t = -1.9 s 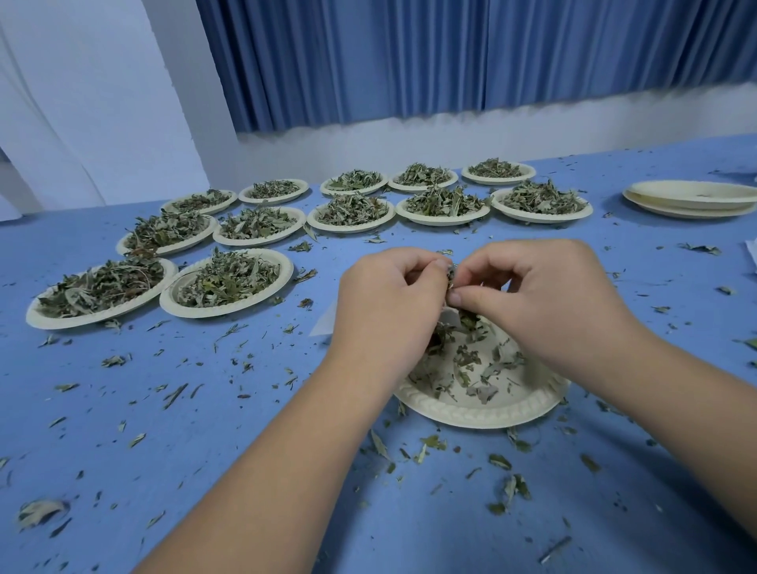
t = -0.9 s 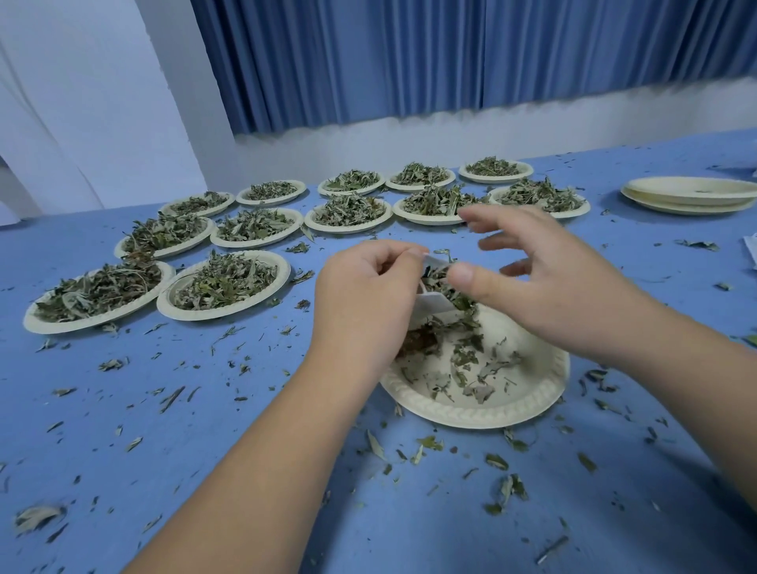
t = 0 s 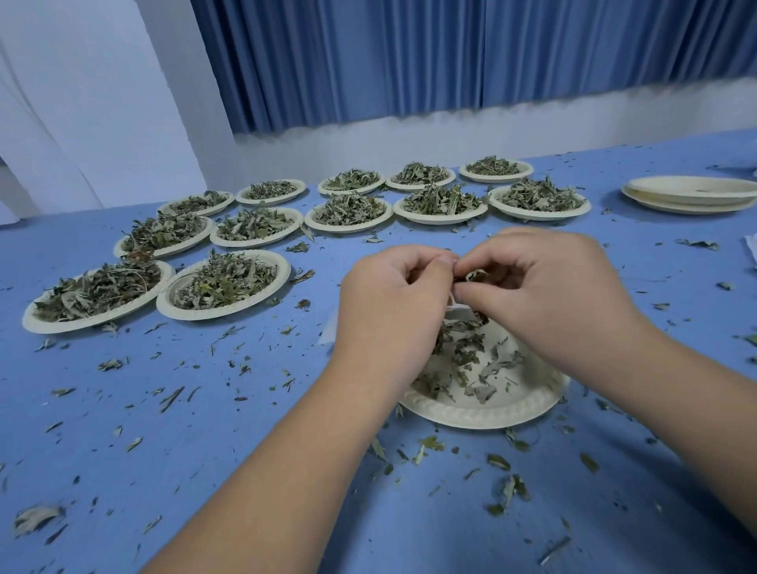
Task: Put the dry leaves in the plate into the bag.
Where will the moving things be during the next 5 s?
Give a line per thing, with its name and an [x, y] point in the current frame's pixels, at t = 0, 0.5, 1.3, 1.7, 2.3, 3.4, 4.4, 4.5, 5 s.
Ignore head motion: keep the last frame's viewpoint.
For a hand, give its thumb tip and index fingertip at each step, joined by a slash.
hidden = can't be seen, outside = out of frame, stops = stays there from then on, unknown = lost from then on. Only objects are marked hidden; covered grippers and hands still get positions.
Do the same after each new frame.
white drawstring mesh bag: [457, 310] [462, 311] [455, 307] [474, 299] [422, 258] [412, 255] [409, 253] [408, 254] [415, 259]
left hand: [443, 257]/[465, 266] [448, 256]/[468, 266] [444, 253]/[467, 260] [453, 253]/[484, 266] [393, 224]/[417, 226] [380, 220]/[402, 224] [375, 222]/[398, 224] [376, 220]/[399, 226] [384, 222]/[408, 223]
right hand: [446, 290]/[441, 276] [452, 288]/[442, 291] [446, 283]/[441, 289] [436, 300]/[431, 278] [389, 262]/[372, 259] [403, 251]/[383, 252] [420, 263]/[400, 258] [412, 255]/[410, 244] [393, 272]/[376, 250]

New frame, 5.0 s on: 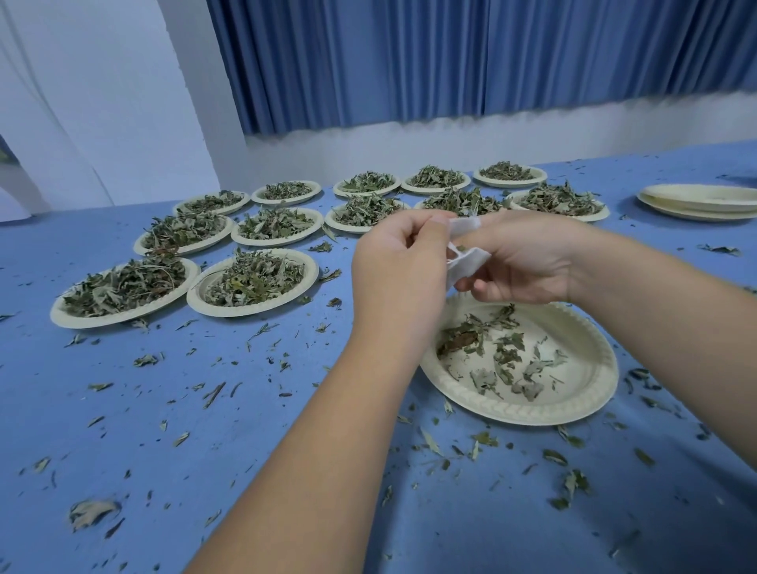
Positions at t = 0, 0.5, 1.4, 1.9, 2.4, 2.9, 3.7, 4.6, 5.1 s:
white drawstring mesh bag: [464, 258] [441, 256] [414, 251] [403, 250] [401, 254] [404, 255] [414, 257] [426, 254] [442, 272]
bunch of dry leaves: [499, 352] [499, 352] [487, 352] [481, 353] [497, 359] [507, 362] [483, 376] [477, 383] [483, 384]
left hand: [436, 220]/[461, 221] [409, 219]/[431, 227] [375, 212]/[399, 217] [363, 214]/[385, 216] [365, 216]/[386, 219] [367, 216]/[388, 220] [378, 220]/[401, 224] [391, 219]/[414, 227] [415, 237]/[423, 246]
right hand: [438, 271]/[423, 249] [430, 265]/[439, 258] [468, 378]/[416, 330] [448, 375]/[415, 329] [462, 384]/[436, 365] [491, 398]/[451, 359] [482, 391]/[435, 373] [470, 390]/[442, 395] [470, 372]/[443, 384]

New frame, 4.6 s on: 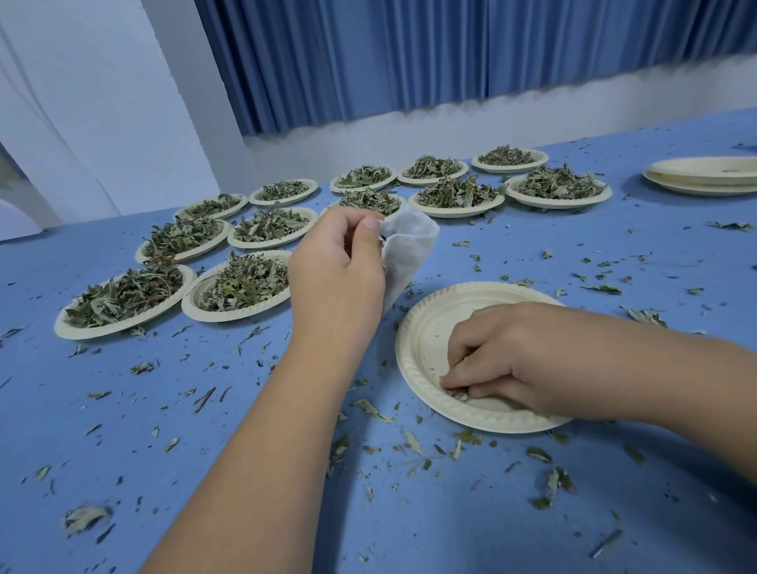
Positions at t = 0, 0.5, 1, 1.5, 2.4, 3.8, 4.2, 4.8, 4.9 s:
white drawstring mesh bag: [403, 251] [423, 268] [434, 282] [348, 304] [471, 286] [469, 293] [473, 275] [464, 273] [454, 273]
bunch of dry leaves: [464, 379] [467, 381] [521, 370] stops
left hand: [366, 217]/[388, 224] [393, 233]/[403, 242] [408, 242]/[419, 250] [459, 260]/[470, 265] [460, 250]/[482, 263] [449, 241]/[469, 249] [445, 232]/[465, 239] [438, 227]/[458, 240] [424, 226]/[447, 235]
right hand: [454, 387]/[428, 393] [452, 369]/[428, 382] [485, 302]/[474, 303] [474, 284]/[455, 270] [473, 293]/[473, 285] [466, 288]/[458, 276] [454, 272]/[443, 266] [444, 273]/[452, 277] [466, 271]/[464, 286]

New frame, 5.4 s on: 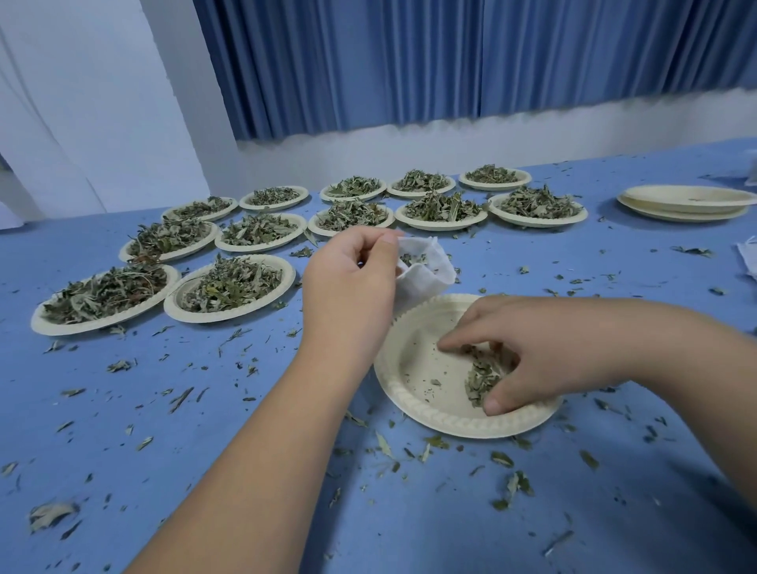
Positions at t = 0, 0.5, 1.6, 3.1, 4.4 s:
white drawstring mesh bag: [420, 276] [419, 275] [422, 276] [427, 296] [419, 272]
bunch of dry leaves: [483, 375] [471, 383] [467, 391] [434, 265] [404, 258]
left hand: [385, 236]/[409, 241] [383, 236]/[407, 240] [385, 237]/[408, 243] [411, 248]/[432, 256] [384, 240]/[407, 240]
right hand: [472, 410]/[423, 344] [461, 413]/[413, 387] [456, 392]/[437, 409] [439, 275]/[424, 261] [434, 400]/[421, 399]

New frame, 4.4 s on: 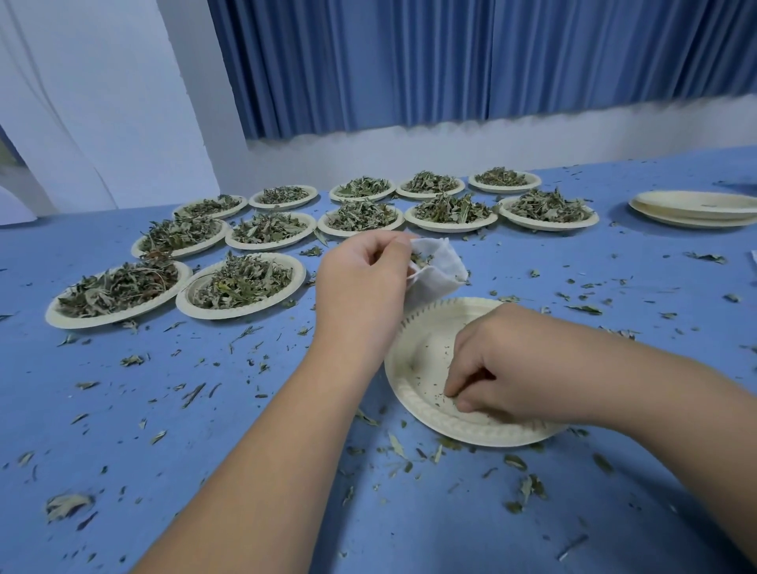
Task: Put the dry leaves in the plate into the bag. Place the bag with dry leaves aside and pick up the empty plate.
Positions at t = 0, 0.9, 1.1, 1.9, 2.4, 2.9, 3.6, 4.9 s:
white drawstring mesh bag: [433, 273] [430, 291] [423, 276] [442, 295] [458, 296] [475, 292] [416, 293] outside
bunch of dry leaves: [419, 259] [422, 264] [412, 257] [440, 275] hidden hidden hidden hidden
left hand: [398, 240]/[422, 241] [409, 242]/[431, 244] [391, 242]/[419, 239] [427, 250]/[447, 254] [441, 247]/[462, 262] [454, 241]/[480, 252] [479, 246]/[507, 256] outside
right hand: [445, 401]/[432, 400] [429, 263]/[422, 261] [437, 264]/[444, 257] [443, 284]/[446, 288] [426, 281]/[434, 280] [442, 279]/[431, 279] [444, 290]/[427, 290] outside

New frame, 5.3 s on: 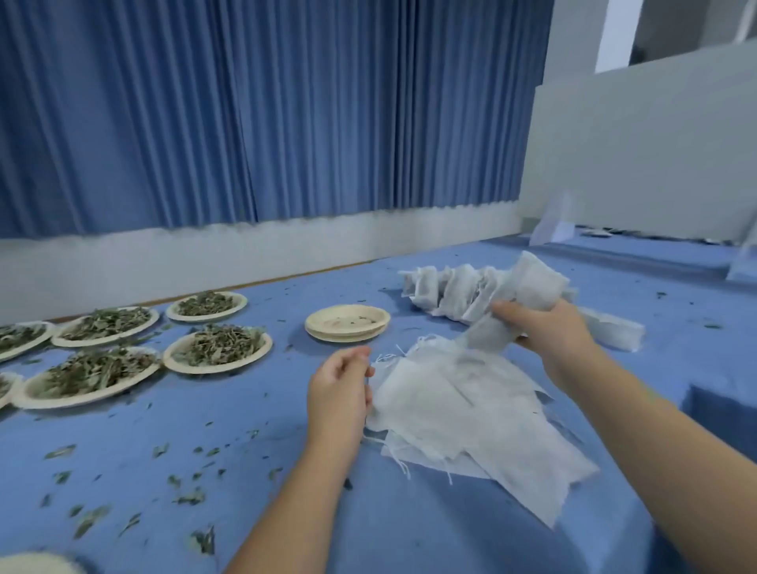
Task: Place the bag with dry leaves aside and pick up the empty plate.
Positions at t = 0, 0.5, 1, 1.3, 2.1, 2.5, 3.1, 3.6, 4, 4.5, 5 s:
white drawstring mesh bag: [518, 301] [429, 305] stops
beige paper plate: [36, 566] [36, 566] [36, 566] [36, 566] [217, 436] [325, 300] [324, 321] [314, 325] stops
white drawstring mesh bag: [461, 402] [461, 402] [461, 402] [461, 402] [461, 402] [461, 402] [461, 402] [461, 402] [440, 396] [282, 390] outside
left hand: [360, 360]/[373, 354] [349, 373]/[364, 365] [294, 334]/[311, 322] [86, 431]/[87, 451] [127, 409]/[139, 425] [155, 419]/[178, 419] [161, 426]/[185, 422] [167, 426]/[192, 425] [172, 425]/[198, 430] [174, 396]/[197, 397] outside
right hand: [490, 303]/[500, 296] [457, 279]/[481, 292] [374, 342]/[373, 342] [175, 477]/[192, 489] [270, 413]/[271, 410] [359, 303]/[356, 305] [349, 324]/[356, 319] [372, 330]/[373, 327] [380, 394]/[389, 404] [316, 345]/[300, 361] outside

